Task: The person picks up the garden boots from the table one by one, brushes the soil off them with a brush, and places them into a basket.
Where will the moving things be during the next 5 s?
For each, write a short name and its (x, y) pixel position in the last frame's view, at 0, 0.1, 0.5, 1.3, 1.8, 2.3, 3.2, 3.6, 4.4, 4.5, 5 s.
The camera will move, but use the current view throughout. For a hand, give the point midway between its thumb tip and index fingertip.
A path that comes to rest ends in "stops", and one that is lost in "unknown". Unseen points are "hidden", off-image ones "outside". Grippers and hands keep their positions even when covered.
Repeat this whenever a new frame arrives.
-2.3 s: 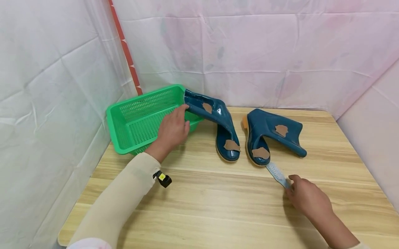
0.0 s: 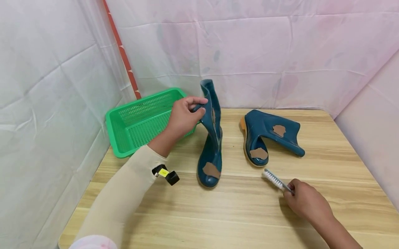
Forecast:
teal rubber boot: (213, 138) (214, 141) (211, 153) (207, 163) (208, 165) stops
light blue brush: (281, 184) (280, 183) (279, 182) (275, 180) (274, 176) (265, 167) (232, 153) (227, 160) (227, 157) (227, 159) (226, 166)
brown soil patch: (213, 116) (218, 119) (221, 140) (213, 152) (214, 155) (213, 153) (212, 154) (207, 154) (208, 155) (207, 154) (210, 152)
left hand: (210, 105) (210, 108) (209, 125) (212, 127) (216, 130) (216, 128) (213, 129) stops
right hand: (294, 194) (293, 193) (291, 192) (287, 189) (284, 184) (273, 166) (238, 161) (234, 167) (234, 165) (232, 166) (234, 173)

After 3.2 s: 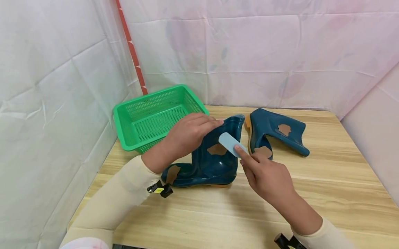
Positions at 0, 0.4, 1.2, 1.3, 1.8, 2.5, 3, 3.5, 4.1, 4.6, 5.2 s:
light blue brush: (237, 149) (232, 156) (233, 153) (232, 155) (231, 162) (232, 159) (235, 152) (231, 160) (234, 155) (232, 159) (230, 161)
right hand: (243, 157) (238, 163) (239, 161) (237, 162) (238, 169) (239, 167) (241, 162) (238, 169) (240, 164) (239, 168) (237, 169)

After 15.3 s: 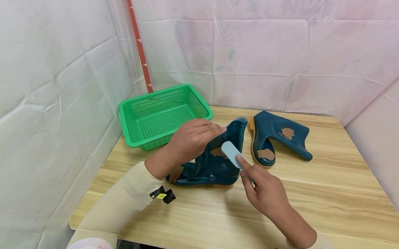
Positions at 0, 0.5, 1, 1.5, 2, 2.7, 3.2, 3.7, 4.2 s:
teal rubber boot: (213, 162) (213, 162) (213, 162) (213, 162) (213, 161) (213, 161) (213, 160) (213, 157) (211, 153)
light blue brush: (237, 158) (231, 163) (229, 167) (232, 161) (222, 179) (225, 176) (233, 172) stops
brown soil patch: (218, 152) (213, 152) (216, 152) (214, 153) (214, 164) (240, 210) stops
left hand: (223, 131) (224, 133) (224, 131) (225, 132) (224, 132) (224, 131) (225, 130) (221, 131) (217, 125)
right hand: (244, 169) (236, 172) (235, 176) (238, 171) (229, 186) (233, 184) (240, 180) stops

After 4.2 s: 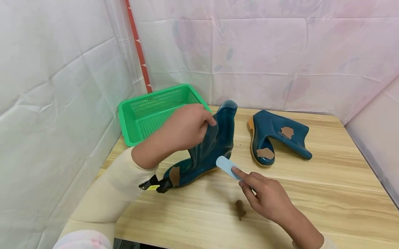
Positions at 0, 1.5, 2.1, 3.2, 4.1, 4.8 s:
teal rubber boot: (209, 152) (210, 159) stops
light blue brush: (234, 170) (237, 169) (223, 180) (215, 190) (213, 193) (210, 189)
left hand: (215, 124) (221, 120) (226, 121) (221, 124) stops
right hand: (242, 179) (245, 178) (230, 188) (220, 197) (220, 200) (216, 197)

